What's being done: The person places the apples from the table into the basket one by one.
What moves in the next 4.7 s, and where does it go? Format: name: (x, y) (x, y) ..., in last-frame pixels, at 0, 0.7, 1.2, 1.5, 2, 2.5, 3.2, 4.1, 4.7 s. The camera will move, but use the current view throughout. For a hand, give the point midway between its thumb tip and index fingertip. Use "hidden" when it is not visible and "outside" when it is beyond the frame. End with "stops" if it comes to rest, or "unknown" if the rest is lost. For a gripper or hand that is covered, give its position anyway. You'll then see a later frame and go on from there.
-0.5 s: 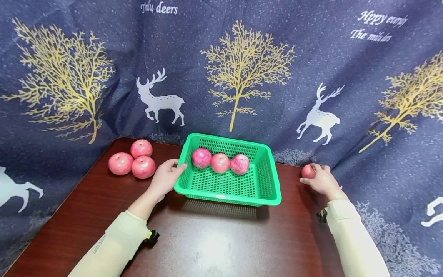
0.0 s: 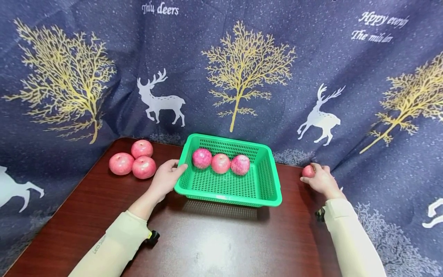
red apple: (309, 172) (310, 173) (310, 173) (310, 172) (310, 172) (308, 169) (298, 160) (286, 152) (278, 150)
right hand: (307, 171) (307, 170) (307, 170) (308, 170) (308, 170) (307, 167) (295, 157) (284, 150) (274, 148)

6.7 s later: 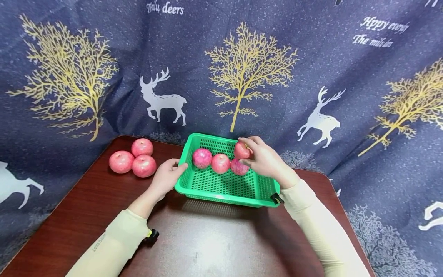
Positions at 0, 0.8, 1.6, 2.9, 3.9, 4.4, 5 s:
red apple: (244, 151) (228, 153) (214, 158) (202, 167) (198, 173) stops
right hand: (239, 150) (224, 154) (206, 161) (197, 172) (194, 177) stops

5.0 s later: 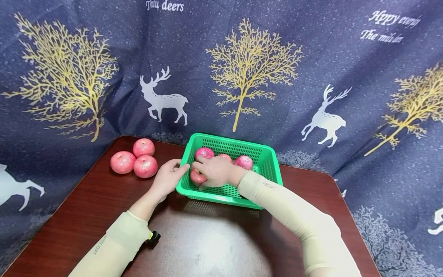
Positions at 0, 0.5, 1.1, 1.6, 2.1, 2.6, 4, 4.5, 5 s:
right hand: (196, 181) (195, 180) (194, 179) (197, 178) (210, 166) (235, 160) (276, 167) (277, 167) (274, 171)

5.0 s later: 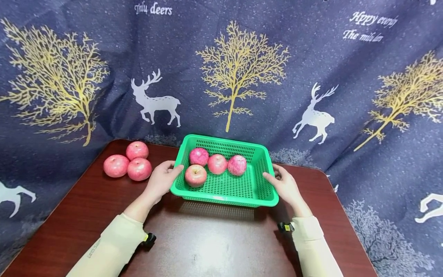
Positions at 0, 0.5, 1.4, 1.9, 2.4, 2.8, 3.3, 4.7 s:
left hand: (181, 166) (181, 166) (169, 157) (146, 152) (146, 166) stops

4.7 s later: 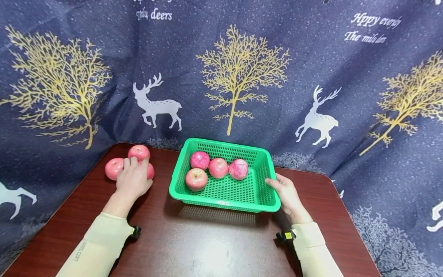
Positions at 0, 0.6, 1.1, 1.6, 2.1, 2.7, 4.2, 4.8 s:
red apple: (144, 172) (144, 172) (146, 171) (149, 168) (156, 162) (163, 157) (194, 153) (208, 161)
left hand: (147, 172) (147, 172) (148, 169) (151, 166) (156, 160) (162, 154) (196, 151) (210, 160)

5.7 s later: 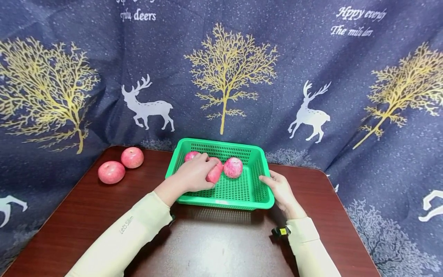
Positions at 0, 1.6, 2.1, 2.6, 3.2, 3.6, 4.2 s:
red apple: (213, 172) (213, 184) stops
left hand: (215, 175) (215, 189) (214, 190) (214, 189) (215, 189) (215, 189) (213, 177)

